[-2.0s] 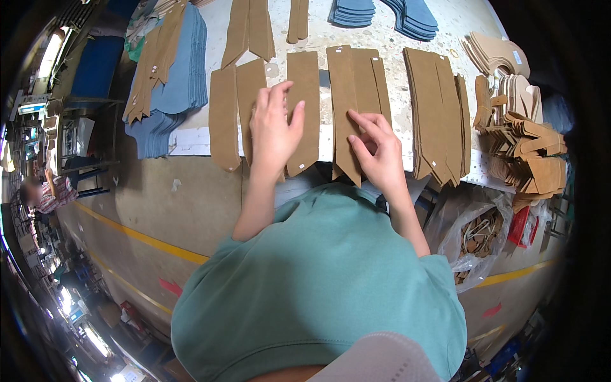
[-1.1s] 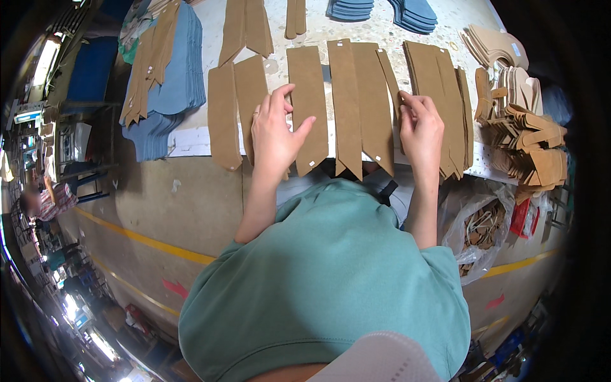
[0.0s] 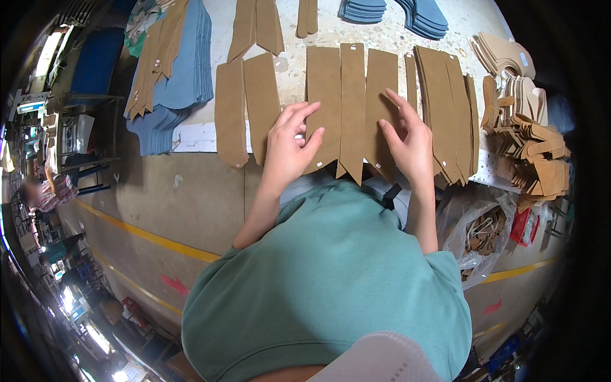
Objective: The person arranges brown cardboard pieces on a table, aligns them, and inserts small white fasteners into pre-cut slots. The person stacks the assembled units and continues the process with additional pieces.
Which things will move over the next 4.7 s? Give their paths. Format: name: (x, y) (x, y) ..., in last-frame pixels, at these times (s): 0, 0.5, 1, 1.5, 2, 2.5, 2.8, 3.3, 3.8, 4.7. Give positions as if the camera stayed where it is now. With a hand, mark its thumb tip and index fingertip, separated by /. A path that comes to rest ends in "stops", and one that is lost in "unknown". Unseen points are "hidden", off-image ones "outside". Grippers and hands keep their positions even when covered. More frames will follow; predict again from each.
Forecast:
wide brown panel: (324, 105) (328, 111) (319, 173) hidden hidden hidden hidden hidden hidden hidden
wide brown panel: (382, 110) (368, 111) (332, 111) (356, 110) (450, 121) (454, 112) (471, 95) stops
pointed brown strip: (352, 107) (352, 107) (352, 107) (352, 107) (352, 107) (358, 109) (362, 109) (417, 80) (448, 113) (458, 114)
thin brown strap: (411, 84) (411, 84) (411, 84) (411, 84) (411, 84) (411, 84) (411, 84) (411, 84) (411, 84) (377, 89)
left hand: (318, 131)/(318, 106) (323, 139)/(306, 92) (316, 128)/(305, 98) (312, 131)/(302, 102) (337, 166)/(335, 158) (350, 162)/(359, 153) (348, 159)/(363, 155) (368, 175)/(378, 174) (367, 171)/(375, 171) (350, 140)/(348, 111)
right hand: (386, 124)/(391, 91) (380, 116)/(381, 73) (342, 131)/(338, 103) (352, 114)/(339, 83) (453, 117)/(452, 99) (451, 120)/(450, 99) (427, 135)/(425, 114) (439, 118)/(430, 90) (464, 128)/(467, 106) (363, 125)/(364, 92)

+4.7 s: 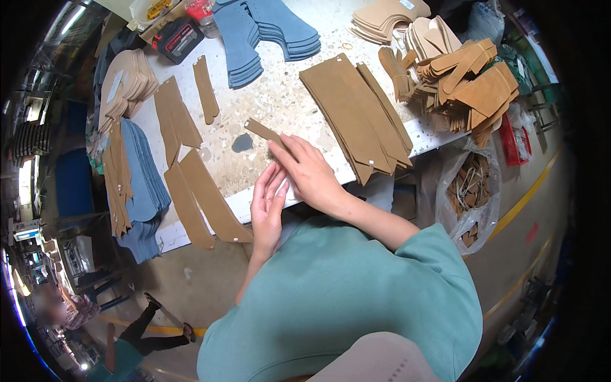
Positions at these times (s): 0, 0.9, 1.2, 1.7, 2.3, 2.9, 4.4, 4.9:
thin brown strap: (272, 140) (348, 87) (381, 96) (382, 102) stops
wide brown panel: (187, 207) (187, 207) (187, 207) (187, 207) (187, 207) (195, 201) (204, 196) (244, 149)
wide brown panel: (210, 199) (210, 199) (210, 199) (210, 199) (210, 199) (209, 200) (308, 128) (277, 133)
left hand: (282, 189)/(272, 165) (293, 187)/(297, 178) (294, 186)/(298, 177) (294, 185)/(298, 177) (255, 197)/(256, 190) (195, 220)/(187, 221) (187, 191)/(193, 173) (262, 184)/(239, 159)
right hand: (291, 169)/(276, 142) (372, 109)/(358, 92) (396, 106)/(392, 96) (410, 129)/(412, 122) (406, 127)/(409, 117) (249, 230)/(224, 217) (331, 94)/(306, 75) (314, 178)/(291, 173)

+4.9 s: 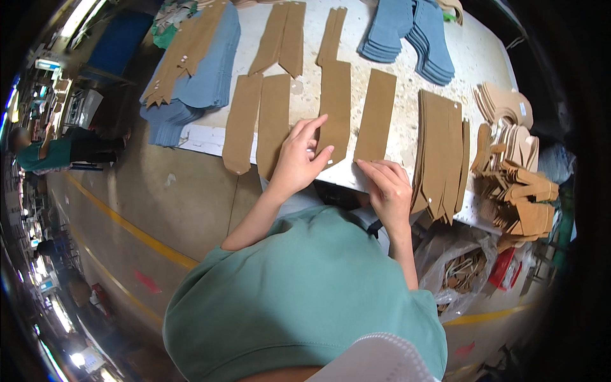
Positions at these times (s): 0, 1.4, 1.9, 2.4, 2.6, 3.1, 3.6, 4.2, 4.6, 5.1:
wide brown panel: (334, 110) (325, 130) (325, 130) (325, 130) (325, 130) (325, 130) (325, 130) (325, 130) (329, 109) (325, 129)
wide brown panel: (375, 119) (356, 130) (364, 143) stops
pointed brown strip: (270, 38) (272, 28) (345, 107) (389, 116) (380, 131) (382, 142) stops
pointed brown strip: (292, 40) (292, 40) (292, 40) (292, 40) (292, 40) (294, 43) (376, 59) (407, 130) (409, 144) (414, 125)
left hand: (328, 150)/(323, 115) (276, 45)/(260, 39) (347, 94)/(350, 88) (293, 44)/(275, 36) (294, 47)/(278, 38) (293, 38)/(290, 28) (351, 35)/(360, 24) (370, 171)/(379, 149) (342, 149)/(337, 115) (328, 130)/(328, 93)
right hand: (374, 178)/(363, 161) (351, 147)/(359, 121) (381, 132)/(385, 102) (383, 130)/(393, 100) (379, 160)/(387, 132) (381, 177)/(385, 150) (420, 167)/(425, 149) (408, 163)/(409, 144) (402, 182)/(405, 163) (388, 152)/(405, 125)

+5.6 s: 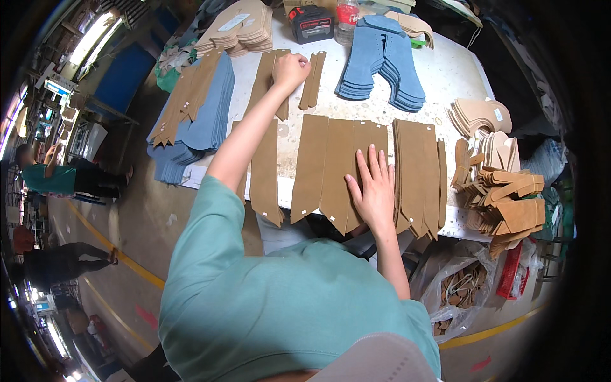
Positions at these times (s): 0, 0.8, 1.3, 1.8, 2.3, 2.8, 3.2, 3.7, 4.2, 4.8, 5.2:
thin brown strap: (308, 84) (342, 75) (326, 168) (326, 171) (333, 187) stops
thin brown strap: hidden hidden hidden hidden (315, 123) (307, 80) (306, 87) (304, 92) (367, 121) (347, 180) (325, 176)
left hand: (309, 65)/(306, 62) (334, 77)/(335, 76) (313, 166)/(316, 161) (314, 158)/(315, 167) (304, 116)/(306, 119) (306, 71)/(303, 66) (313, 73)/(308, 68) (317, 73)/(310, 68) (343, 117)/(343, 118) (307, 172)/(309, 168) (292, 159)/(295, 151)
right hand: (348, 177)/(361, 152) (383, 162)/(388, 142) (354, 177)/(354, 167) (352, 178)/(352, 168) (374, 184)/(373, 177) (397, 182)/(396, 175) (399, 183)/(397, 175) (436, 203)/(436, 195) (414, 200)/(418, 182) (403, 175)/(405, 168) (444, 172)/(450, 171)

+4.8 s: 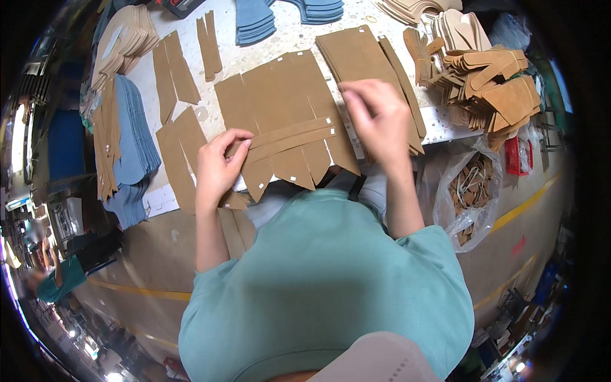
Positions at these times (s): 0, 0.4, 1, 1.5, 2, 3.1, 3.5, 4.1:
thin brown strap: (288, 132) (255, 140) stops
thin brown strap: hidden (393, 58) (397, 62) (402, 67) (320, 163) (257, 130) (255, 132) (265, 124)
left hand: (246, 142)/(247, 137) (223, 139)/(222, 129) (215, 147)/(217, 140) (221, 148)/(226, 141) (293, 144)/(325, 133) (231, 146)/(235, 152) (233, 141)/(235, 148) (236, 139)/(237, 149)
right hand: (352, 95)/(351, 87) (402, 72)/(409, 69) (404, 72)/(411, 69) (406, 73)/(411, 70) (325, 155)/(325, 149) (276, 120)/(275, 117) (276, 122)/(275, 116) (292, 101)/(286, 98)

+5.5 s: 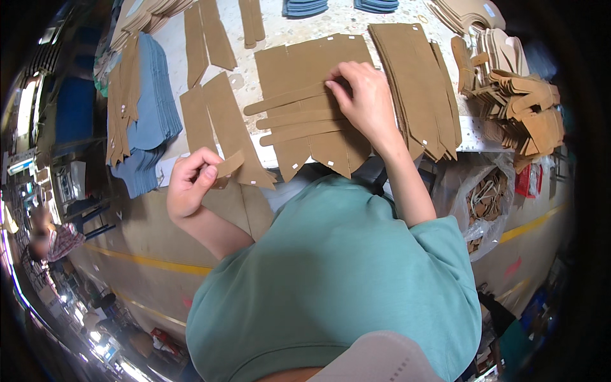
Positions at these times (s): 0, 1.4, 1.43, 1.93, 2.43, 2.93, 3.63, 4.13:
thin brown strap: (294, 96) (313, 79) stops
thin brown strap: (227, 166) (306, 93) stops
thin brown strap: (227, 166) (317, 110) (317, 107) (311, 104) (315, 101) (317, 102) (409, 146) (392, 154)
left hand: (213, 167)/(219, 172) (264, 133)/(262, 125) (264, 128)/(262, 119) (261, 124)/(260, 116) (259, 110)/(259, 106) (265, 111)/(264, 107) (421, 84)/(417, 75) (381, 153)/(374, 127)
right hand: (329, 83)/(332, 77) (377, 106)/(376, 99) (378, 100)/(375, 92) (363, 97)/(363, 90) (373, 96)/(377, 91) (373, 101)/(376, 93) (425, 85)/(417, 51) (407, 78)/(399, 68)

